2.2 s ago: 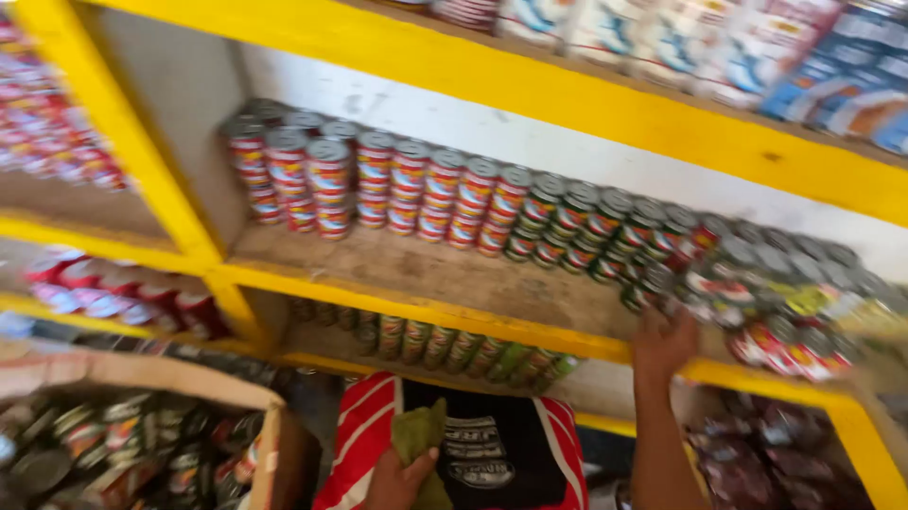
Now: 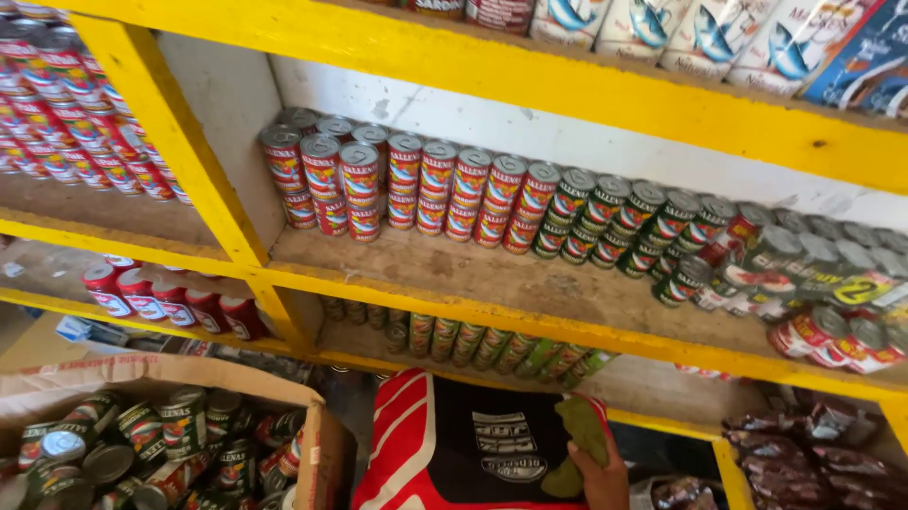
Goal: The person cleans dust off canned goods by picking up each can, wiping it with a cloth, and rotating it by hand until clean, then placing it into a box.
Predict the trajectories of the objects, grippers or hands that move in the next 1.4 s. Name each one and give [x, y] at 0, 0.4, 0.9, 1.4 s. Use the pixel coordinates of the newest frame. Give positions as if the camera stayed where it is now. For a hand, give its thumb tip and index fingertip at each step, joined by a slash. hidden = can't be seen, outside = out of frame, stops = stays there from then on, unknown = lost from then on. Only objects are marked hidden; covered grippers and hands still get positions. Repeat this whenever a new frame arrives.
olive green cloth: [580, 436] [599, 419] [623, 425] [563, 394]
green sardine can: hidden [394, 338] [493, 360] [542, 422]
right hand: [574, 445]/[584, 420] [616, 430]/[608, 391] [617, 448]/[618, 396] [572, 397]/[570, 358]

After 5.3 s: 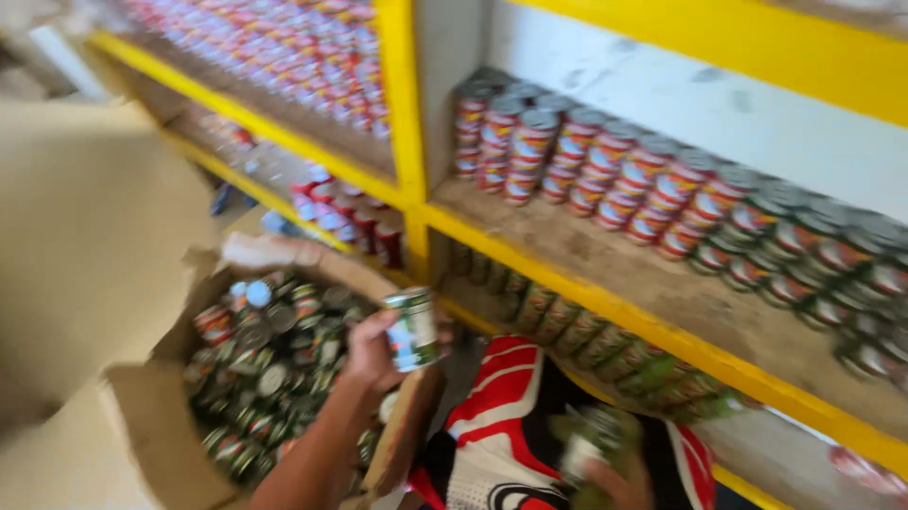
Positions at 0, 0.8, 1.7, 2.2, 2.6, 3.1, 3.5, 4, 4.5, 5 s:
olive green cloth: [603, 442] [576, 458] [624, 445] [615, 474] [620, 475] [628, 478] [609, 472] [588, 466] [651, 436] [616, 489]
green sardine can: [413, 329] [541, 424] [588, 478] [585, 479] [583, 480] [590, 507] [593, 500] [597, 490] [602, 480] [568, 491]
left hand: [391, 313]/[429, 296] [528, 406]/[526, 399] [584, 442]/[598, 455] [590, 440]/[604, 456] [582, 442]/[605, 461] [577, 485]/[589, 452] [600, 492]/[604, 495] [568, 432]/[560, 415] [604, 482]/[617, 460] [575, 453]/[600, 464]
right hand: [582, 493]/[583, 451] [572, 442]/[567, 405] [649, 451]/[614, 423] [618, 480]/[611, 447] unknown

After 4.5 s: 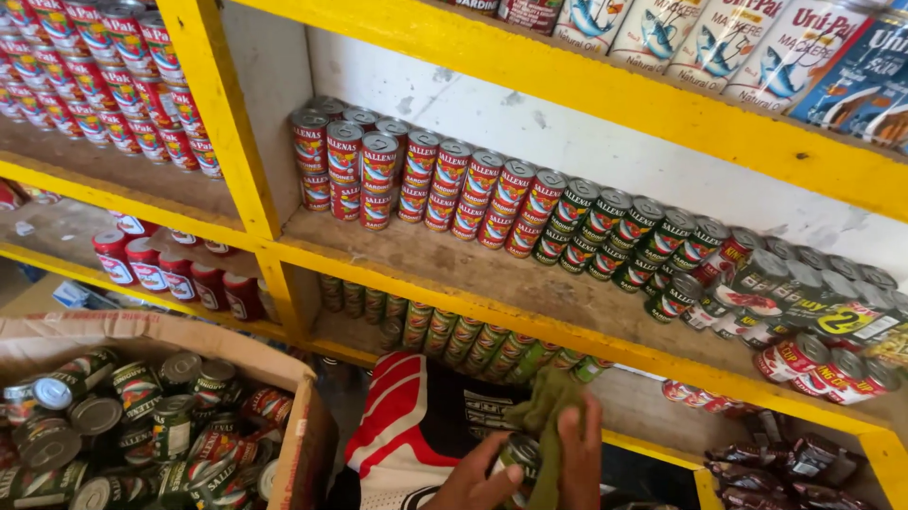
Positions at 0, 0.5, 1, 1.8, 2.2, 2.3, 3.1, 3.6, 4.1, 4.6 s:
olive green cloth: [550, 415] [528, 472] [527, 460] [530, 437] [545, 420] [546, 412] [569, 425] [556, 391] [557, 459] [527, 465]
green sardine can: [515, 468] [489, 488] [490, 483] [496, 458] [518, 457] [522, 460] [489, 398] [529, 452] [522, 495] [490, 404]
left hand: [516, 468]/[527, 446] [491, 449]/[514, 455] [494, 449]/[521, 456] [504, 442]/[514, 427] [511, 444]/[522, 425] [509, 439]/[529, 425] [474, 380]/[493, 361] [530, 455]/[535, 402] [510, 437]/[529, 463] [485, 389]/[492, 369]
right hand: [570, 410]/[569, 387] [526, 498]/[531, 455] [533, 463]/[540, 441] [531, 445]/[550, 420] [537, 435]/[553, 412] [547, 420]/[561, 397] [589, 419]/[601, 391] [569, 395]/[566, 366] [560, 477]/[543, 451] [548, 477]/[547, 435]

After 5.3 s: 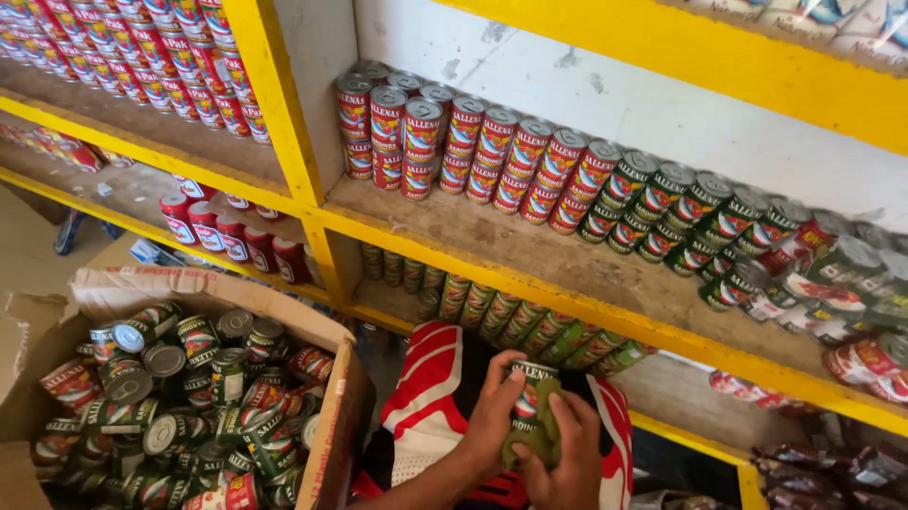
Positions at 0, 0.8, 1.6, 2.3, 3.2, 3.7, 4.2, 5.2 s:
olive green cloth: [536, 433] [585, 426] [554, 427] [579, 430] [552, 435] [534, 448] [534, 443] [602, 447]
green sardine can: [528, 398] [536, 394] [553, 404] [551, 429] [544, 405] [522, 403] [531, 397] [570, 460]
left hand: [517, 372]/[524, 359] [521, 365]/[543, 349] [528, 384]/[551, 370] [536, 400]/[557, 376] [536, 402]/[537, 372] [506, 378]/[532, 373] [519, 373]/[532, 356] [565, 445]/[587, 421]
right hand: [512, 447]/[556, 398] [609, 405]/[614, 378] [548, 421]/[577, 377] [581, 410]/[577, 386] [558, 425]/[575, 384] [537, 436]/[553, 396] [538, 436]/[563, 395] [622, 421]/[608, 395]

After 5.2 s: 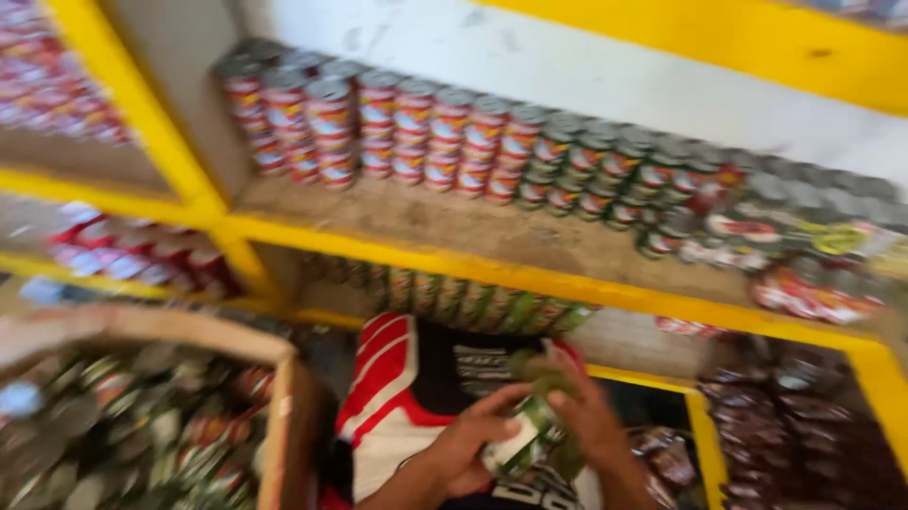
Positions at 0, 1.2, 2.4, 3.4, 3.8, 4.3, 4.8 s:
olive green cloth: [556, 411] [612, 418] [614, 414] [601, 433] [566, 372] [572, 361] [578, 416]
green sardine can: [522, 435] [536, 396] [568, 396] [540, 376] [532, 395] [533, 412] [531, 419]
left hand: [515, 423]/[536, 393] [516, 379]/[542, 376] [559, 392]/[577, 371] [536, 370]/[549, 359] [518, 372]/[541, 366] [513, 381]/[547, 400] [522, 420]/[539, 393]
right hand: [571, 384]/[557, 359] [618, 417]/[626, 377] [610, 415]/[608, 390] [601, 434]/[615, 401] [550, 371]/[570, 351] [577, 356]/[580, 340] [582, 428]/[579, 399]

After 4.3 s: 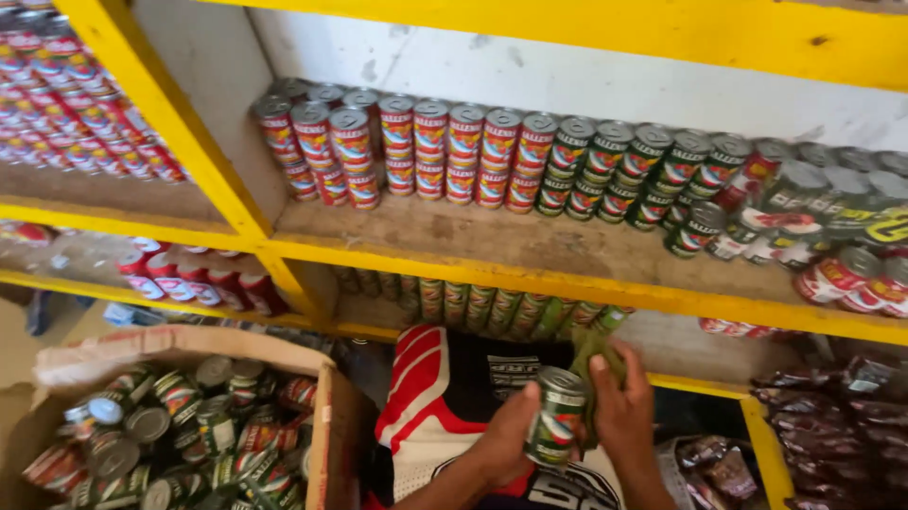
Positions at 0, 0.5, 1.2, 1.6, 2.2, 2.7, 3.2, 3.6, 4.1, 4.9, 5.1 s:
olive green cloth: [596, 366] [599, 420] [603, 437] [612, 445] [608, 445] [605, 444] [599, 443] [607, 435] [605, 423] [566, 441] [596, 433]
green sardine can: [556, 417] [553, 423] [555, 427] [553, 424] [554, 437] [550, 434] [548, 436] [544, 427] [552, 441] [526, 383] [522, 380]
left hand: [535, 385]/[571, 405] [542, 424]/[562, 398] [555, 441]/[559, 406] [551, 436]/[556, 405] [557, 453]/[558, 413] [557, 454]/[554, 410] [553, 453]/[552, 415] [540, 441]/[545, 405] [554, 464]/[559, 422] [525, 403]/[525, 360] [508, 378]/[531, 354]
right hand: [600, 360]/[604, 343] [603, 432]/[599, 402] [605, 440]/[601, 422] [610, 439]/[607, 424] [606, 450]/[605, 431] [602, 449]/[600, 431] [599, 449]/[596, 429] [607, 434]/[600, 421] [608, 427]/[611, 407] [571, 434]/[567, 415] [610, 421]/[607, 394]

